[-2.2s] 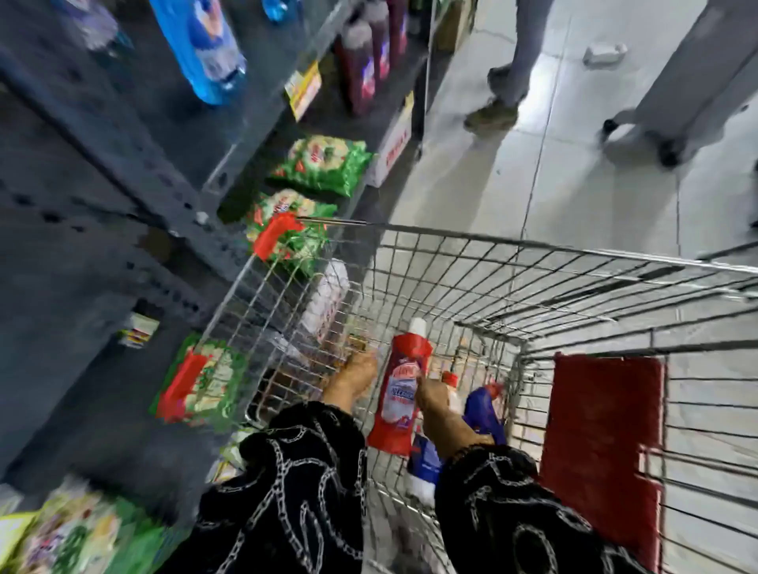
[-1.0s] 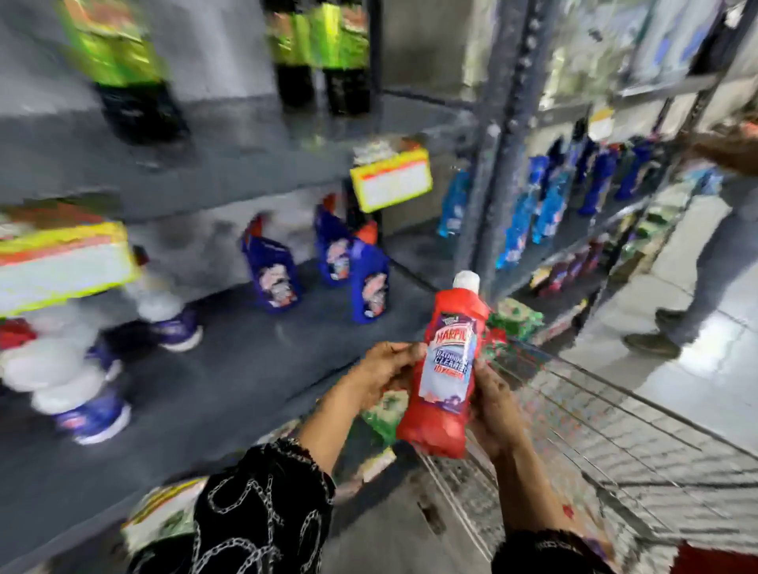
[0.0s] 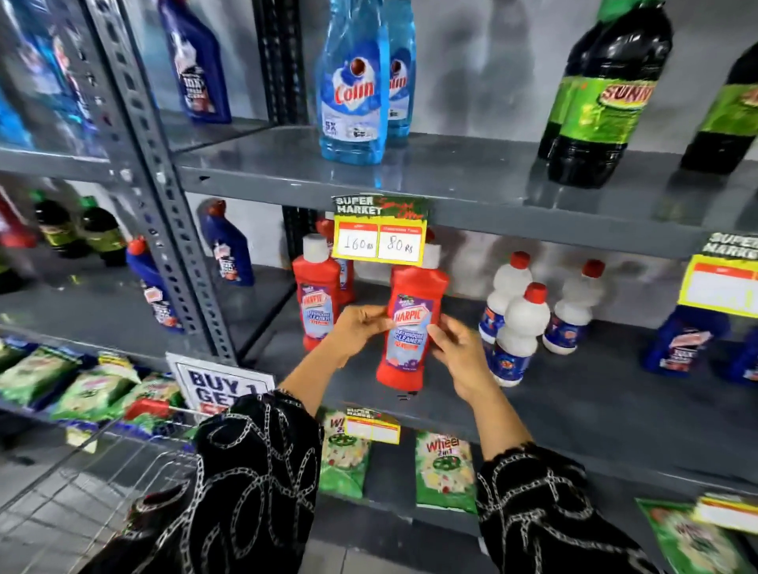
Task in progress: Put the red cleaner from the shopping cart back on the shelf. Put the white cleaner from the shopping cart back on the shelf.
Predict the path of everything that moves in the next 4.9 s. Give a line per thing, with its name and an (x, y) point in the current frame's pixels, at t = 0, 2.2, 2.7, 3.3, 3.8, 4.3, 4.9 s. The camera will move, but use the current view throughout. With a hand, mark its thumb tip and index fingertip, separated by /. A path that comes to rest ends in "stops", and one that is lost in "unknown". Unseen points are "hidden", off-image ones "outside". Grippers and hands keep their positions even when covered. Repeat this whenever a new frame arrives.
red Harpic cleaner bottle: (411, 322) hidden hidden hidden hidden (470, 317) (470, 317)
white cleaner bottle with red cap: (397, 372) hidden outside outside outside (640, 377) (610, 353)
left hand: (392, 326)/(395, 315) outside outside outside outside (611, 420)/(614, 409) (601, 391)/(590, 390)
right hand: (428, 329)/(424, 317) outside outside outside outside (639, 375)/(652, 364) (614, 351)/(640, 344)

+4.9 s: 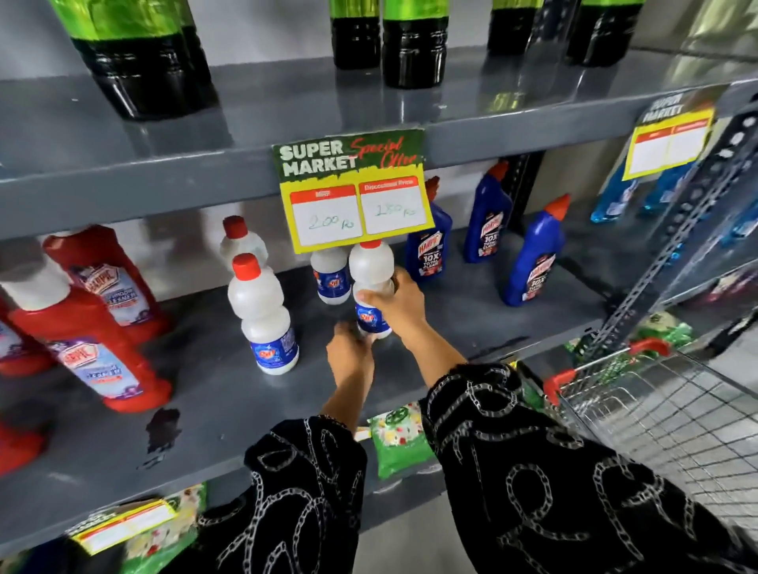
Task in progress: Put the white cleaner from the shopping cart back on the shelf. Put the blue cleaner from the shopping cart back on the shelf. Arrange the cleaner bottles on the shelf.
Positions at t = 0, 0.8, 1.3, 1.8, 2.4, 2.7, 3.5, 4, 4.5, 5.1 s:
red Harpic cleaner bottle: (89, 353) (89, 353) (89, 353) (89, 353) (89, 353) (89, 353) (89, 353) (89, 353) (89, 353) (71, 359)
white cleaner bottle with red cap: (373, 288) (366, 298) (366, 298) (366, 298) (366, 298) (366, 298) (366, 298) (366, 298) (370, 293) (357, 294)
blue Harpic cleaner bottle: outside outside outside outside (750, 556) outside (492, 287) (463, 273) stops
left hand: (369, 334)/(363, 335) (679, 413)/(671, 411) (712, 527)/(701, 527) outside outside outside (471, 290)/(475, 284) (445, 284)/(442, 264) (320, 366)/(327, 368) (195, 400)/(129, 423)
right hand: (358, 293)/(384, 273) (702, 383)/(704, 387) outside outside outside outside (519, 292)/(502, 298) (485, 285)/(484, 267) (347, 351)/(393, 307) (334, 347)/(377, 304)

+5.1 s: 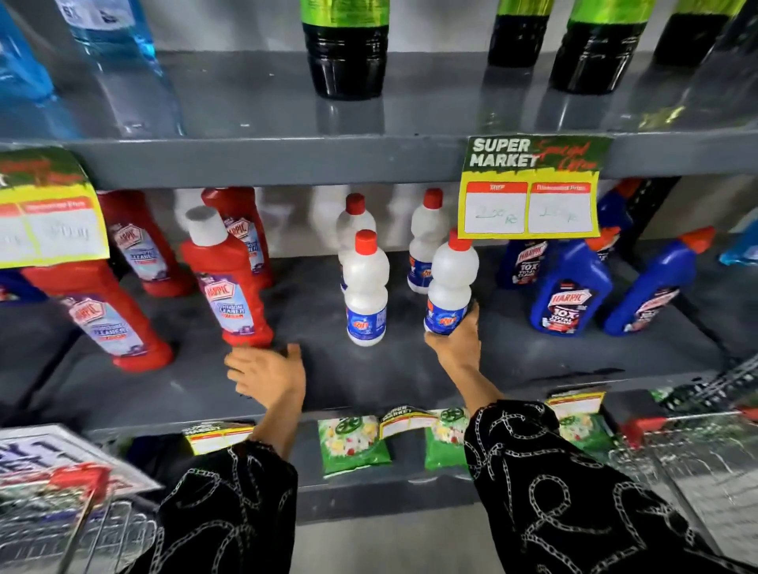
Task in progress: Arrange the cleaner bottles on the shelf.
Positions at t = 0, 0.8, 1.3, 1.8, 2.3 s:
left hand: (294, 349)/(241, 355) (272, 339)/(216, 350) (271, 342)/(216, 354) (281, 349)/(225, 365) (488, 347)/(494, 366)
right hand: (422, 332)/(470, 300) (419, 331)/(467, 305) (418, 333)/(464, 310) (424, 338)/(470, 307) (562, 358)/(577, 339)

